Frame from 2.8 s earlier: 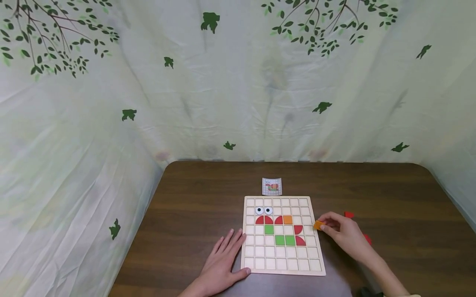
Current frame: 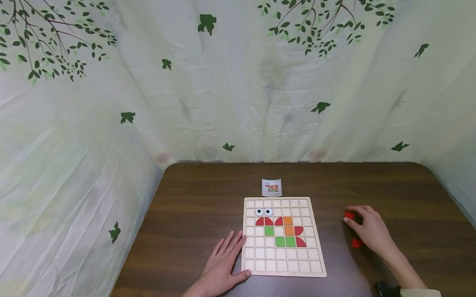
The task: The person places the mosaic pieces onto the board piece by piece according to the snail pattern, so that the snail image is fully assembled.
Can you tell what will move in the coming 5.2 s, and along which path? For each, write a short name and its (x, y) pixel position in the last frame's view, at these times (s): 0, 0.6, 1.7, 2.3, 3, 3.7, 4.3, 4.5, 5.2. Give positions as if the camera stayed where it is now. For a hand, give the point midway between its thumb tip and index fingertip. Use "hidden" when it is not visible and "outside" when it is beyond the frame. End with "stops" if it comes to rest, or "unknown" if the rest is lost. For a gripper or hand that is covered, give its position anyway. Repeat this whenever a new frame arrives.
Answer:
red quarter-circle tile: (350, 215) (346, 216) (325, 213) (326, 213) (316, 211) (299, 217) (297, 221) stops
right hand: (338, 215) (337, 217) (321, 212) (315, 213) (307, 210) (290, 216) (287, 219) (288, 220) (292, 222)

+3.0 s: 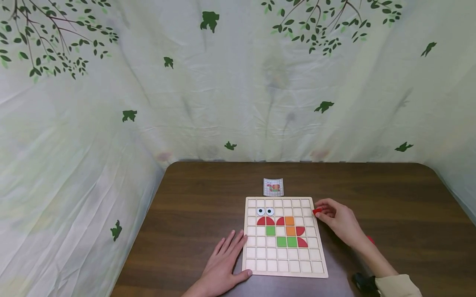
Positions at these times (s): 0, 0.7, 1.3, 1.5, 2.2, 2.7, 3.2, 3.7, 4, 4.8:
red quarter-circle tile: (318, 211) (300, 218) (298, 221) stops
right hand: (309, 211) (292, 216) (289, 219) (290, 220) (294, 222) (314, 224) (338, 231) (353, 241) (356, 243) (355, 239)

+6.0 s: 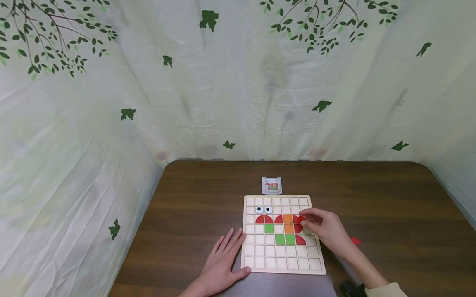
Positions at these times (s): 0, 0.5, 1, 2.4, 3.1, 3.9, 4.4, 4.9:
red quarter-circle tile: (302, 219) (284, 220) (282, 222) (280, 223) (278, 223) (279, 224) stops
right hand: (293, 219) (277, 223) (271, 226) (266, 228) (265, 228) (266, 229) (270, 228) (287, 223)

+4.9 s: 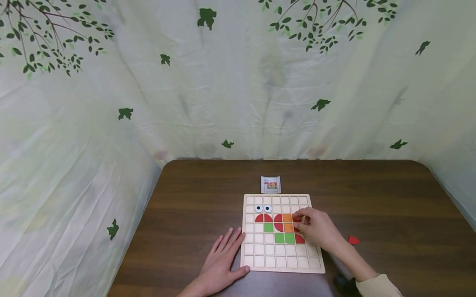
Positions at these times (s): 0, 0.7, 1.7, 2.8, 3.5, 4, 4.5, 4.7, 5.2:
red quarter-circle tile: (353, 240) hidden (353, 241) (342, 238) (317, 231) (292, 231) (274, 234) (270, 237) (268, 239)
right hand: (286, 222) (324, 230) (341, 241) (335, 240) (305, 232) (281, 231) (264, 235) (261, 236) (261, 237)

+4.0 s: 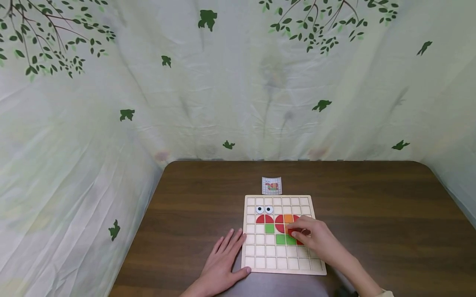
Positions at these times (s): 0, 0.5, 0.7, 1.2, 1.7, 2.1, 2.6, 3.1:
red quarter-circle tile: (293, 232) (275, 235) (271, 238) stops
right hand: (282, 232) (265, 236) (262, 237) (262, 238) (261, 240) (263, 238) (264, 238) (274, 232)

